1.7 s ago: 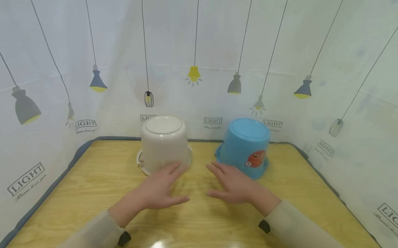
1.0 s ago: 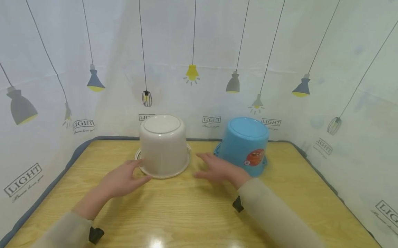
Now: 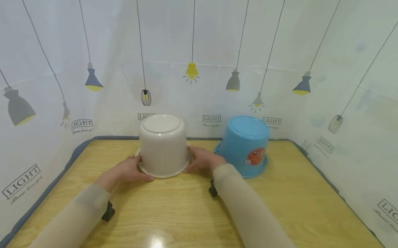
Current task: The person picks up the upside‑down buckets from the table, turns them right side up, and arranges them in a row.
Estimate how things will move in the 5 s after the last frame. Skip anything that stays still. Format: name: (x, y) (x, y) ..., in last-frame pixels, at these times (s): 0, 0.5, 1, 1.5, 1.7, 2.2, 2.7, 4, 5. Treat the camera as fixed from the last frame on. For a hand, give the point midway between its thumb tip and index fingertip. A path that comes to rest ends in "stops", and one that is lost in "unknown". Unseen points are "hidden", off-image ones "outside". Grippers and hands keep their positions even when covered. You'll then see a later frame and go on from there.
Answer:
white plastic bucket: (164, 145) (163, 145) (162, 142) (162, 137) (162, 136) (161, 134) (162, 127) (164, 128) (166, 135)
left hand: (152, 164) (151, 163) (149, 160) (146, 155) (146, 154) (145, 154) (144, 148) (140, 137) (141, 137)
right hand: (184, 156) (184, 157) (184, 155) (184, 149) (185, 148) (186, 146) (189, 142) (195, 134) (196, 133)

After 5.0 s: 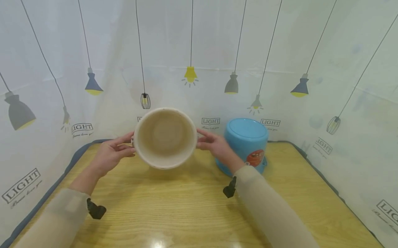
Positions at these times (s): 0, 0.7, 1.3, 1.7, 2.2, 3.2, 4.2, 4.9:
left hand: (141, 139) (140, 134) (137, 127) (136, 124) (137, 123) (135, 127) (145, 138) (192, 164)
right hand: (195, 136) (197, 132) (196, 124) (194, 121) (192, 121) (191, 123) (206, 148) (228, 172)

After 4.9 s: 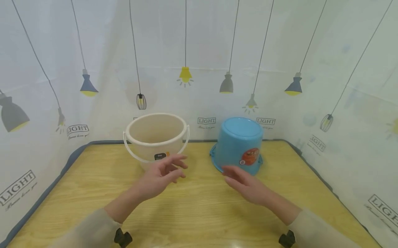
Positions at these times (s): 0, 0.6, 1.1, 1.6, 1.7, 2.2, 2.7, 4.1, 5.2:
blue plastic bucket: (238, 146) (238, 146) (238, 146) (238, 146) (238, 147) (238, 147) (238, 147) (240, 136) (240, 123)
left hand: (187, 163) (211, 165) (215, 160) (218, 159) (217, 159) (217, 159) (218, 158) (220, 148) (218, 136)
right hand: (223, 171) (251, 174) (258, 167) (253, 165) (253, 165) (250, 164) (248, 163) (256, 153) (260, 145)

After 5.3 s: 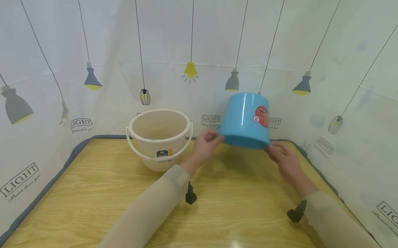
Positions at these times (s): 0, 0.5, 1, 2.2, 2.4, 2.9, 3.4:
blue plastic bucket: (246, 121) (243, 126) (244, 128) (244, 139) stops
left hand: (221, 134) (217, 135) (216, 134) (217, 135) (217, 136) (217, 132) (215, 128)
right hand: (265, 145) (265, 144) (269, 140) (269, 140) (270, 140) (273, 137) (270, 133)

